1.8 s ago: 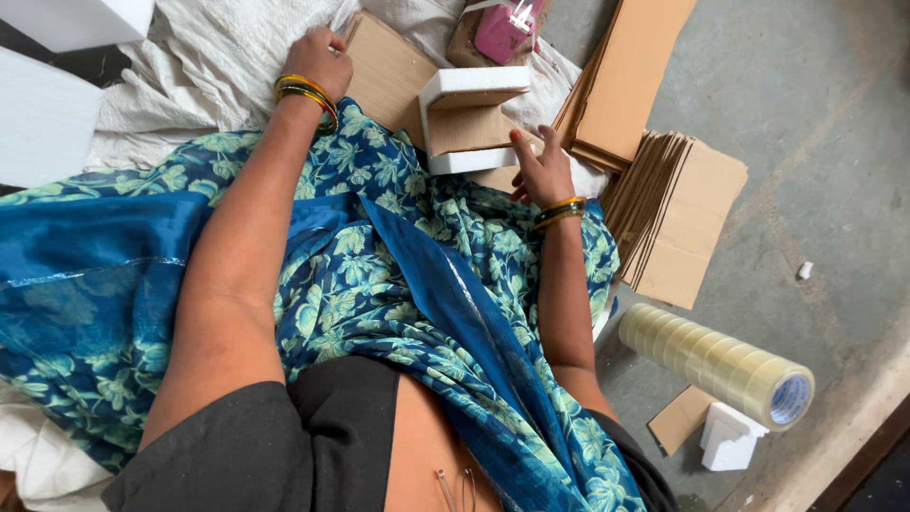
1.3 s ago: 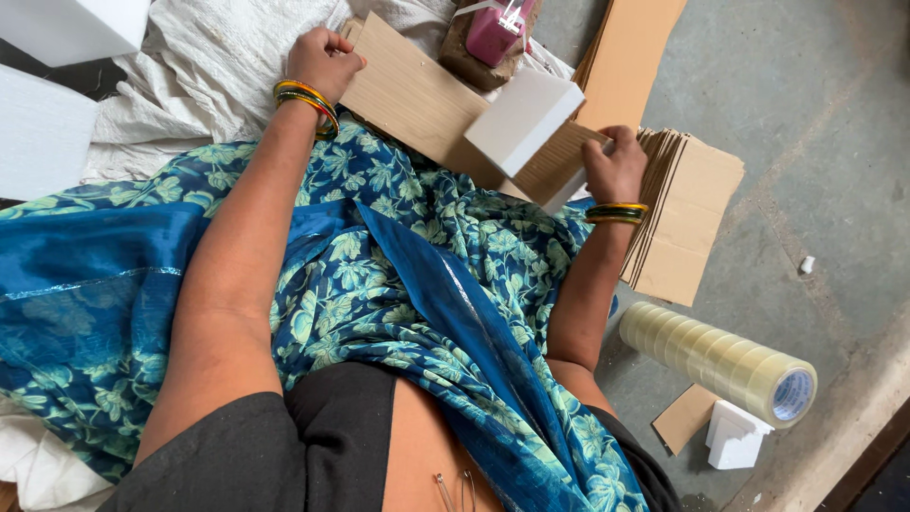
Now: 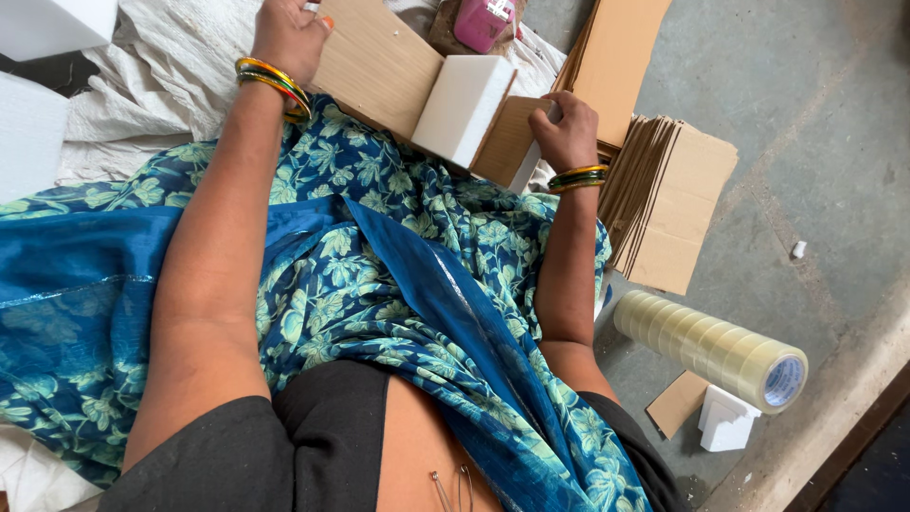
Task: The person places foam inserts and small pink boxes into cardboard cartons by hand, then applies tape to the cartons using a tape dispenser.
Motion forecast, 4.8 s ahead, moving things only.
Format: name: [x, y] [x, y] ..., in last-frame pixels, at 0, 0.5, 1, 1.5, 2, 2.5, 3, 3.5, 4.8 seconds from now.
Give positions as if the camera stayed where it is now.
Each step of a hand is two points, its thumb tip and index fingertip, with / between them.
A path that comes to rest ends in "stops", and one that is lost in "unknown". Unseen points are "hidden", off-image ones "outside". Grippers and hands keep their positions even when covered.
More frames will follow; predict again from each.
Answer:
white foam insert with cardboard lining: [481, 122] [530, 129] [445, 108] [451, 107] [444, 108] [431, 96] [429, 81] [428, 87] [457, 85]
long brown cardboard strip: [387, 68] [396, 88] [369, 63] [368, 62] [377, 90] [388, 104] [397, 94] [401, 100] hidden
left hand: [330, 20]/outside [281, 41]/[274, 28] [325, 19]/[322, 1] [324, 19]/[324, 11] [401, 55]/[396, 40] [402, 89]/[379, 33] [398, 82]/[373, 26] [400, 84]/[374, 30] [444, 148]/[453, 35]
right hand: [541, 112]/[547, 103] [593, 123]/[593, 123] [498, 94]/[507, 86] [504, 94]/[517, 89] [493, 94]/[508, 96] [548, 93]/[547, 93] [530, 142]/[515, 119] [527, 146]/[516, 128] [514, 110]/[515, 86]

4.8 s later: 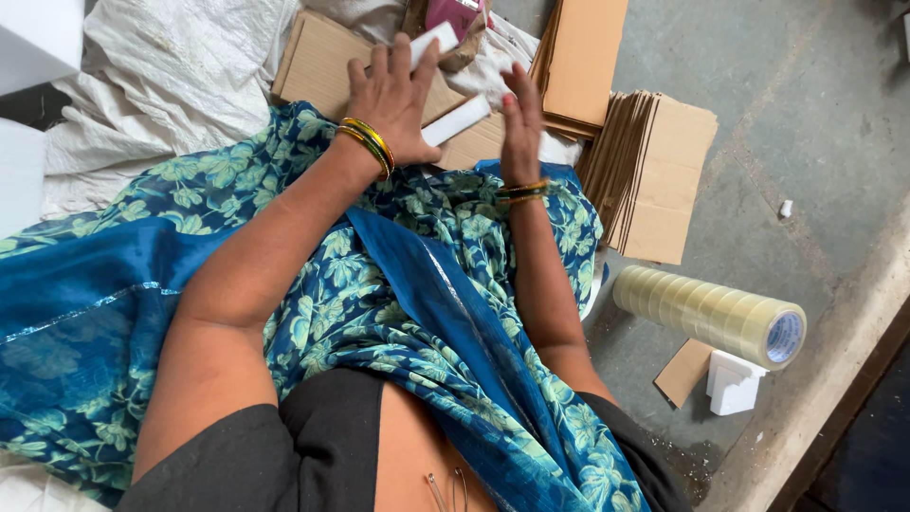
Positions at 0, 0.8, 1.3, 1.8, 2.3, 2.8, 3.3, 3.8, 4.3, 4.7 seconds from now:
long brown cardboard strip: hidden [421, 149] [390, 156] [399, 156] [403, 155] [411, 159] [415, 154] [414, 164] [408, 165] [400, 168]
left hand: [431, 153]/[428, 39] [438, 145]/[437, 81] [440, 61]/[436, 28] [446, 63]/[442, 32] [442, 56]/[433, 22] [446, 63]/[435, 21] [443, 74]/[440, 38] [445, 85]/[443, 44] [435, 80]/[446, 45] [430, 74]/[435, 33]
right hand: [498, 108]/[498, 83] [456, 83]/[463, 54] [452, 68]/[462, 40] outside [455, 84]/[457, 88] [447, 82]/[460, 89] [487, 47]/[485, 47] [464, 48]/[460, 52] [451, 92]/[452, 52] [449, 102]/[459, 83]

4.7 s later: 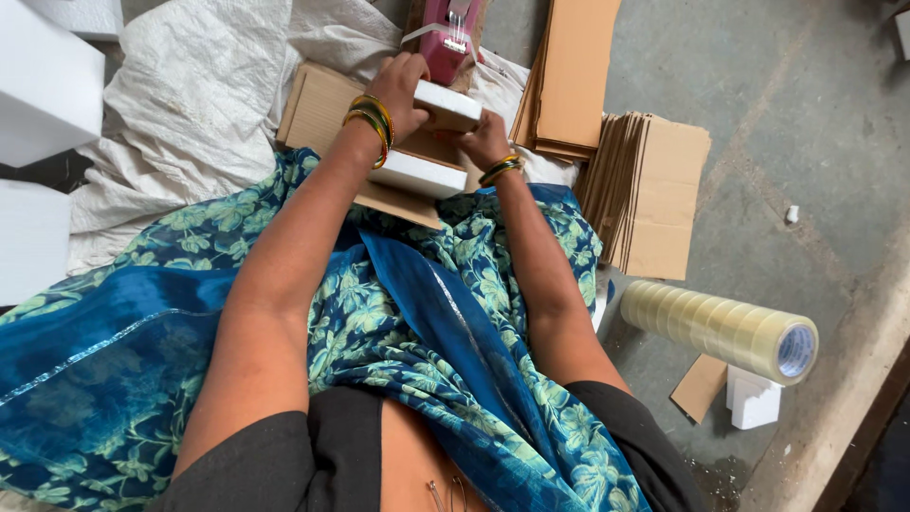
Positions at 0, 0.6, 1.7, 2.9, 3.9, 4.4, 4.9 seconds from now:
white foam insert with cardboard lining: [431, 138] [445, 149] [444, 145] [445, 149] [463, 169] [465, 176] [447, 141]
long brown cardboard strip: [401, 203] [419, 221] [405, 220] [415, 214] [421, 202] [422, 202] [441, 199]
left hand: [422, 114]/[424, 77] [449, 23]/[437, 28] [432, 135]/[402, 76] [436, 100]/[420, 94] [423, 160]/[426, 168] [473, 138]/[487, 129] [426, 85]/[421, 81]
right hand: [444, 137]/[452, 118] [463, 139]/[471, 105] [464, 135]/[468, 99] [465, 138]/[465, 104] [509, 137]/[516, 145] [492, 135]/[489, 116] [465, 130]/[471, 98]

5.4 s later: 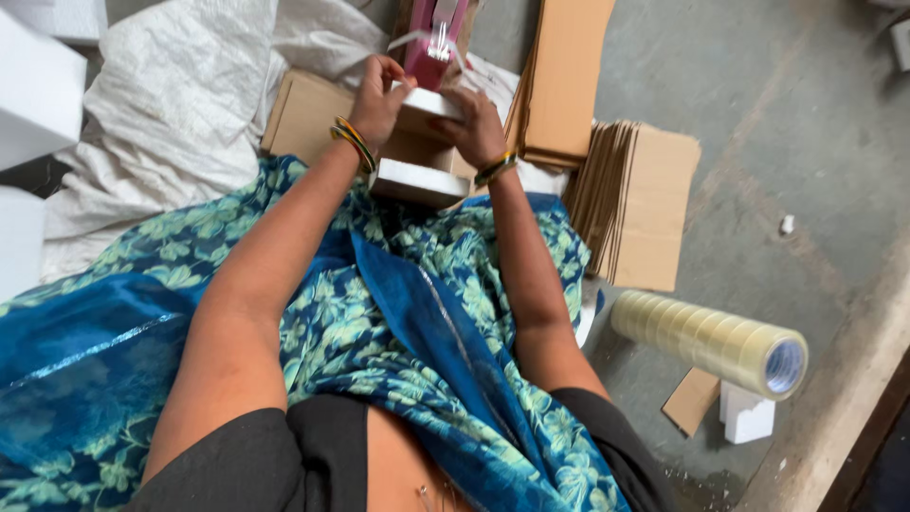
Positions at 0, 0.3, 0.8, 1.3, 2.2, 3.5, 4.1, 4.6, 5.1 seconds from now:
white foam insert with cardboard lining: [422, 142] [427, 152] [426, 143] [426, 145] [422, 169] [386, 135] stops
long brown cardboard strip: [412, 196] [416, 203] [415, 193] [416, 195] [378, 174] [385, 185] stops
left hand: [409, 72]/[401, 69] [433, 28]/[414, 46] [409, 124]/[393, 94] [399, 129]/[371, 76] [397, 120]/[381, 93] [388, 104]/[400, 87] [404, 121]/[401, 95] [406, 125]/[403, 100] [392, 98]/[400, 91]
right hand: [432, 124]/[438, 92] [439, 131]/[444, 99] [440, 126]/[448, 95] [439, 129]/[443, 98] [439, 147]/[426, 115] [418, 132]/[420, 134] [444, 117]/[440, 111] [442, 84]/[437, 89] [426, 118]/[419, 106]

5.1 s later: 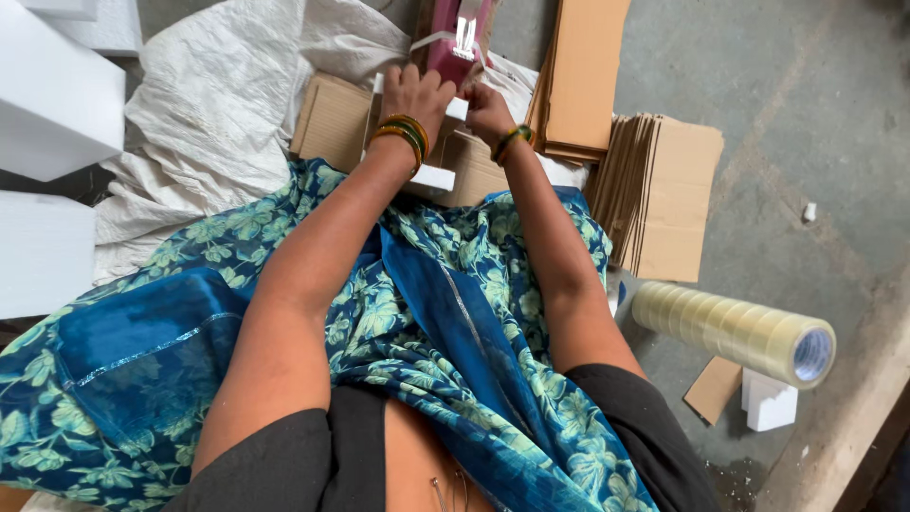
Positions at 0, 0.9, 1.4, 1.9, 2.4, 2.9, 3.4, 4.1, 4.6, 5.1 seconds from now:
white foam insert with cardboard lining: [422, 138] [452, 133] [453, 136] [459, 137] [457, 123] [456, 135] [457, 137] [464, 147] stops
left hand: [435, 100]/[443, 93] [419, 128]/[409, 106] [438, 112]/[453, 75] [442, 111]/[446, 84] [429, 102]/[441, 76] [442, 113]/[442, 82] [441, 117]/[442, 94] [450, 127]/[452, 106] [455, 127]/[453, 104] [453, 125]/[453, 81]
right hand: [464, 117]/[458, 104] [486, 142]/[499, 120] [523, 99]/[515, 93] [477, 40]/[473, 47] [450, 132]/[446, 137] [437, 142]/[435, 141] [435, 156]/[433, 155] [479, 61]/[473, 71] [474, 80]/[473, 84] [471, 108]/[472, 111]

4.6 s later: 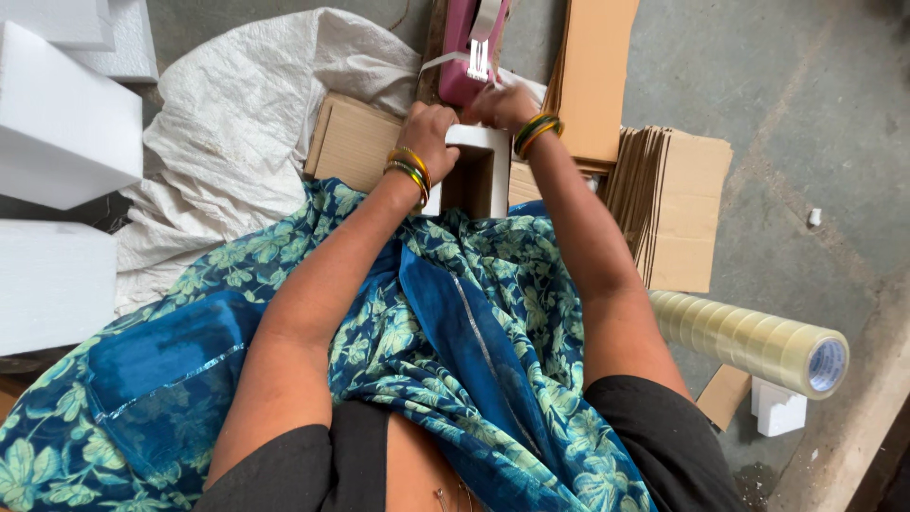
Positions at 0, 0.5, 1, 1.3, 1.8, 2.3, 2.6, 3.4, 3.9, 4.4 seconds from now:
white foam insert: [65, 121] [65, 121] [65, 121] [65, 121] [212, 89] [335, 63] [434, 135] [397, 138] [430, 163] [338, 126]
long brown cardboard strip: [405, 159] [405, 159] [405, 159] [405, 159] [405, 159] [405, 159] [405, 159] [447, 193] [382, 164] [413, 173]
left hand: [457, 149]/[455, 128] [455, 148]/[454, 106] [452, 148]/[453, 111] [471, 157]/[453, 89] unknown
right hand: [475, 99]/[474, 102] [473, 126]/[474, 129] [479, 156]/[462, 126] [470, 167]/[464, 124] [873, 105]/[872, 95] [538, 144]/[545, 131] [526, 156]/[547, 140] [528, 177]/[546, 168] [510, 167]/[520, 150] [503, 159]/[503, 153]

